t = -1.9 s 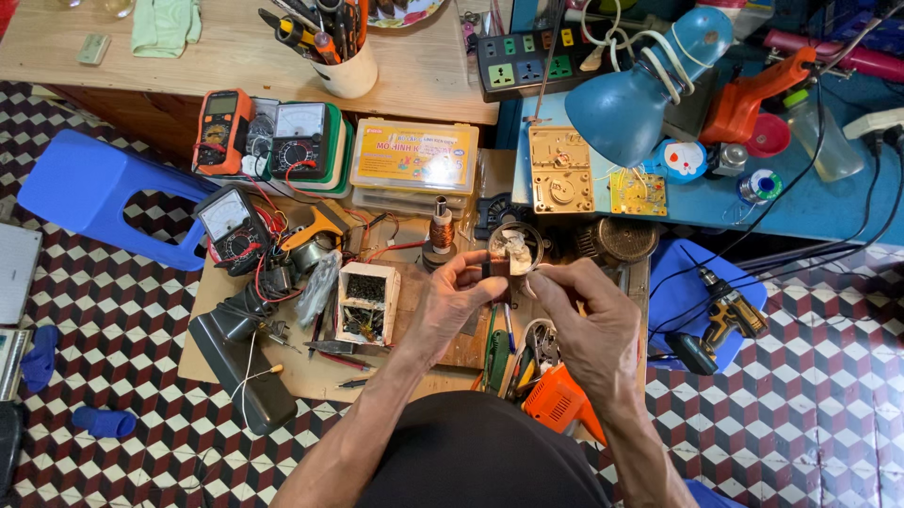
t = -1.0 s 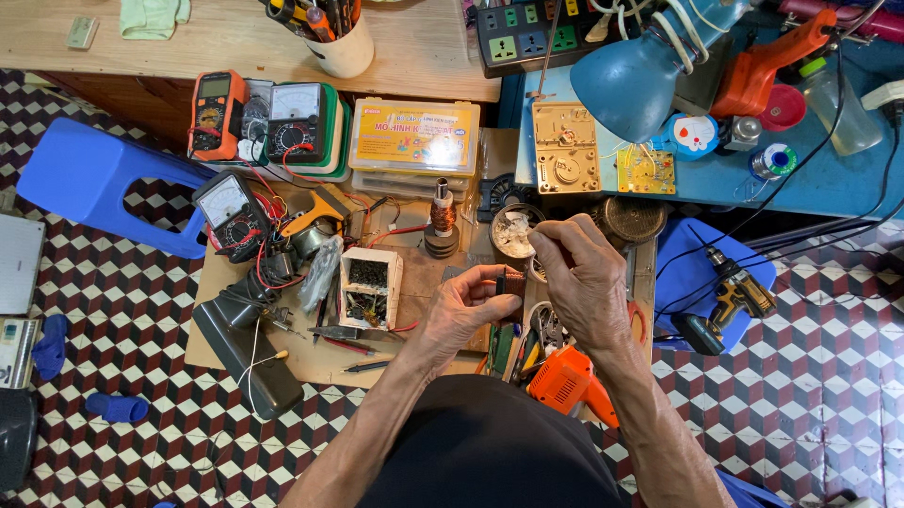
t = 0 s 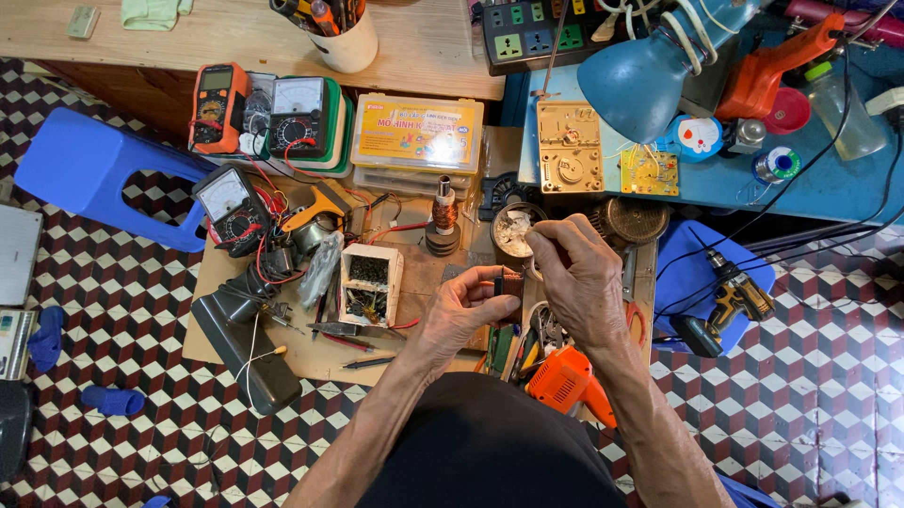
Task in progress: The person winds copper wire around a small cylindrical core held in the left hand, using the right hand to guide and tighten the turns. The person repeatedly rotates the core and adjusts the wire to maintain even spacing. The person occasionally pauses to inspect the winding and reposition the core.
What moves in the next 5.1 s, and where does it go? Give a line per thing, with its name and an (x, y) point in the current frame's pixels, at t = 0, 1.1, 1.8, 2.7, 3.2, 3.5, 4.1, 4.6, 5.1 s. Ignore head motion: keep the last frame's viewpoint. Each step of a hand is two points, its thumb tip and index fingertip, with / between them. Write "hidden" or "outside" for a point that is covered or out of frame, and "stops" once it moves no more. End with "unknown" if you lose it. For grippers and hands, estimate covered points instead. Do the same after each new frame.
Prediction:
small core wound with copper wire: (507, 288) (521, 301) (492, 253) (489, 233) stops
left hand: (511, 305)/(509, 275) (519, 327)/(522, 289) (498, 273)/(495, 241) (489, 234)/(483, 223) (490, 236)/(483, 223) (490, 233)/(485, 223) (495, 233)/(487, 224) (495, 234)/(484, 223) (512, 245)/(486, 228)
right hand: (533, 236)/(533, 231) (539, 276)/(530, 275) (525, 261)/(518, 264) (539, 259)/(532, 259) (531, 263)/(524, 259) (532, 259)/(527, 250) (534, 259)/(530, 248) (528, 259)/(525, 246) (534, 254)/(531, 256)

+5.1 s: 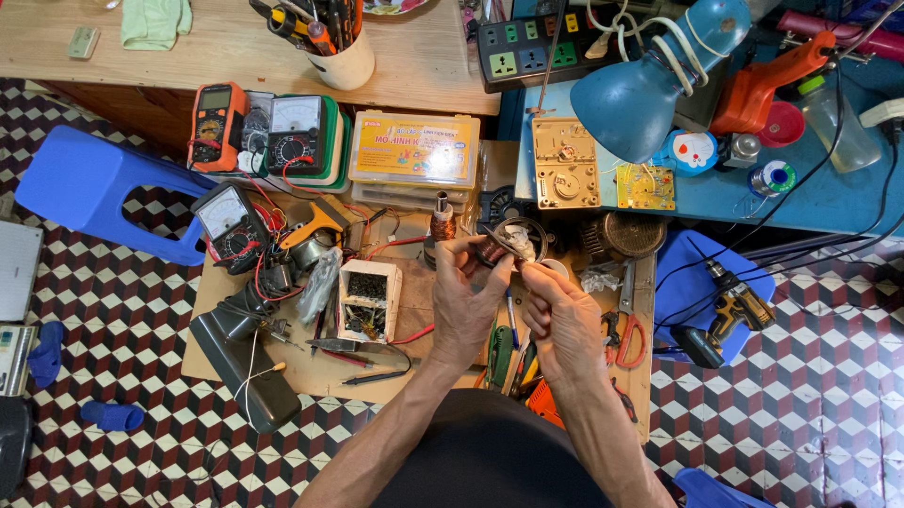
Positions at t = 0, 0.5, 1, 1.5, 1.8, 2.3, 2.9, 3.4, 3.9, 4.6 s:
small core wound with copper wire: (493, 250) (474, 234) (508, 262) (523, 285) (523, 284) (525, 291) (528, 297) (527, 302) (499, 260) (506, 255)
left hand: (509, 261)/(483, 244) (489, 249)/(464, 224) (514, 286)/(503, 251) (528, 306)/(520, 272) (527, 302)/(520, 272) (528, 311)/(525, 279) (529, 322)/(530, 281) (526, 327)/(526, 288) (493, 266)/(494, 243) (496, 248)/(499, 238)
right hand: (532, 270)/(529, 271) (537, 281)/(523, 278) (561, 220)/(562, 208) (546, 202)/(549, 192) (547, 203)/(551, 194) (545, 216)/(547, 208) (536, 242)/(537, 240) (538, 259)/(539, 257) (533, 268)/(521, 269) (547, 278)/(538, 269)

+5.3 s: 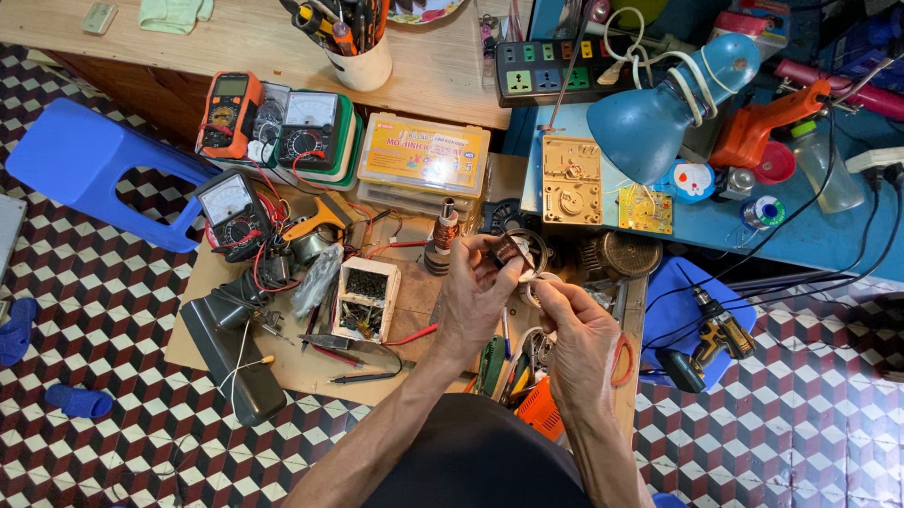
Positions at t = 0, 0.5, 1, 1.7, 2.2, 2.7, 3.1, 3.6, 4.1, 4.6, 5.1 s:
small core wound with copper wire: (507, 254) (505, 268) (506, 297) (505, 297) (493, 266) (489, 256) (488, 256) (487, 254) (474, 236) (478, 270) (497, 299)
left hand: (517, 262)/(495, 244) (511, 282)/(504, 262) (511, 312)/(505, 284) (508, 314)/(507, 286) (489, 269)/(501, 252) (489, 251)/(483, 231) (488, 254)/(484, 234) (487, 251)/(482, 234) (485, 248)/(471, 221) (488, 288)/(473, 255) (502, 322)/(490, 281)
right hand: (545, 289)/(539, 280) (538, 278)/(541, 269) (532, 260)/(537, 249) (530, 257)/(532, 249) (518, 273)/(509, 272) (520, 299)/(517, 293) (523, 297)/(521, 292) (522, 294)/(520, 292) (528, 302)/(521, 300) (533, 297)/(539, 293) (537, 232)/(537, 223)

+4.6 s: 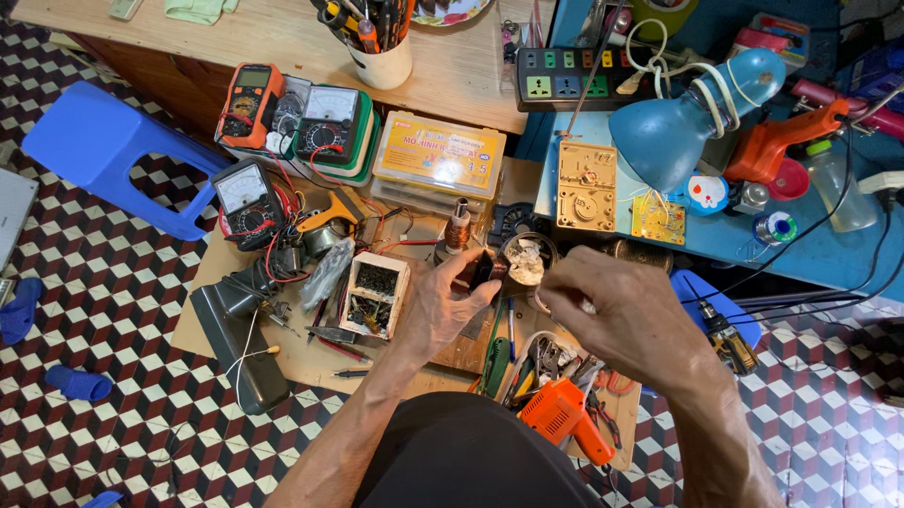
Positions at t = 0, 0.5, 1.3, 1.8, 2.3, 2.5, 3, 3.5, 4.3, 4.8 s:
small core wound with copper wire: (489, 271) (507, 300) (507, 304) (495, 272) (496, 267) (496, 267) (496, 266) (495, 267) (492, 261) (482, 260)
left hand: (498, 289)/(484, 256) (511, 323)/(499, 283) (508, 328)/(500, 289) (495, 277)/(506, 265) (494, 263)/(495, 247) (493, 263)/(493, 248) (493, 262)/(494, 248) (495, 262)/(493, 248) (495, 265)/(488, 247) (490, 275)/(480, 245)
right hand: (545, 298)/(551, 295) (553, 234)/(553, 225) (549, 232)/(549, 226) (522, 301)/(519, 294) (524, 314)/(520, 307) (524, 312)/(520, 305) (525, 313)/(521, 307) (522, 310)/(519, 304) (523, 316)/(519, 313) (534, 312)/(533, 314)

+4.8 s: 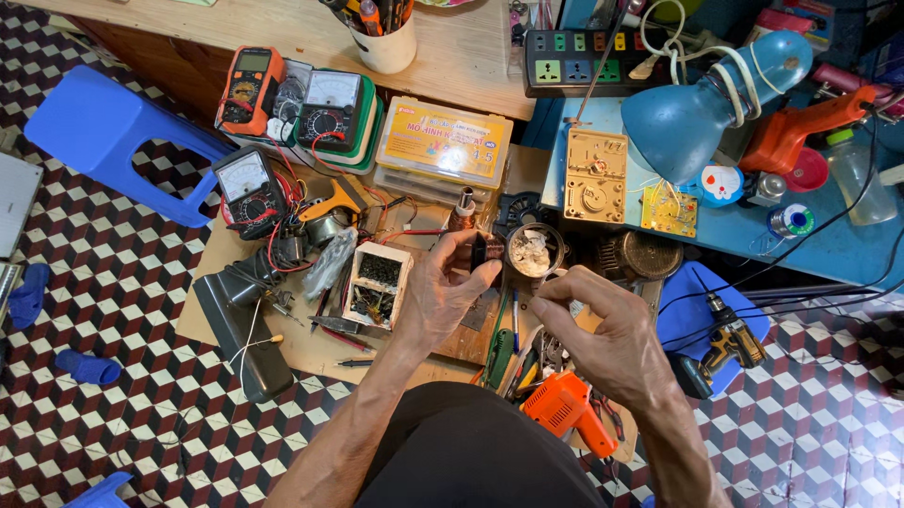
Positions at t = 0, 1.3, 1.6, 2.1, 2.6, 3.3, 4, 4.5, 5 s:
small core wound with copper wire: (487, 251) (513, 281) (514, 282) (489, 245) (490, 250) (496, 246) (493, 244) (498, 295) (504, 293)
left hand: (495, 267)/(485, 236) (513, 303)/(509, 263) (514, 304)/(509, 263) (488, 246)/(494, 226) (489, 250)/(491, 232) (501, 255)/(497, 233) (500, 254)/(495, 226) (498, 309)/(497, 274) (503, 310)/(505, 276)
right hand: (540, 306)/(538, 308) (552, 214)/(555, 205) (552, 221)/(552, 215) (517, 292)/(515, 287) (520, 299)/(517, 292) (523, 300)/(519, 295) (538, 336)/(533, 330) (532, 241)/(542, 231) (536, 240)/(547, 232)

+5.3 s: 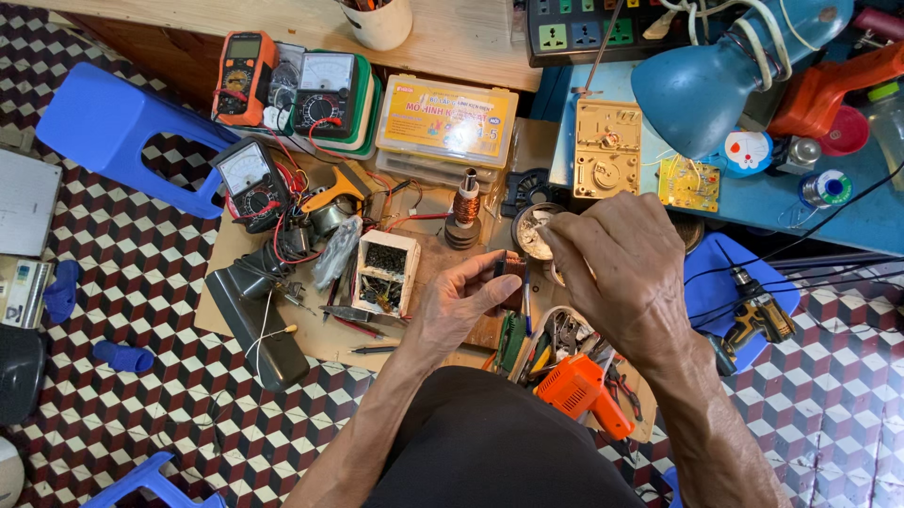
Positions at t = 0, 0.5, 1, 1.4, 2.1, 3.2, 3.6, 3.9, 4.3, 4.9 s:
small core wound with copper wire: (511, 270) (496, 266) (490, 254) (493, 236) (490, 227) (523, 255) (526, 257) (526, 257) (526, 261) (507, 236)
left hand: (507, 284)/(515, 259) (496, 272)/(501, 260) (490, 262)/(486, 240) (499, 250)/(495, 221) (494, 240)/(492, 209) (522, 277)/(519, 239) (524, 275)/(525, 241) (524, 279)/(523, 242) (524, 278)/(533, 246) (506, 233)/(509, 213)
right hand: (545, 236)/(558, 226) (529, 289)/(538, 273) (525, 302)/(535, 293) (529, 314)/(535, 303) (530, 363)/(532, 348) (542, 204)/(556, 199) (546, 199)/(557, 194) (548, 197)/(560, 192) (546, 205)/(557, 202) (536, 286)/(533, 282)

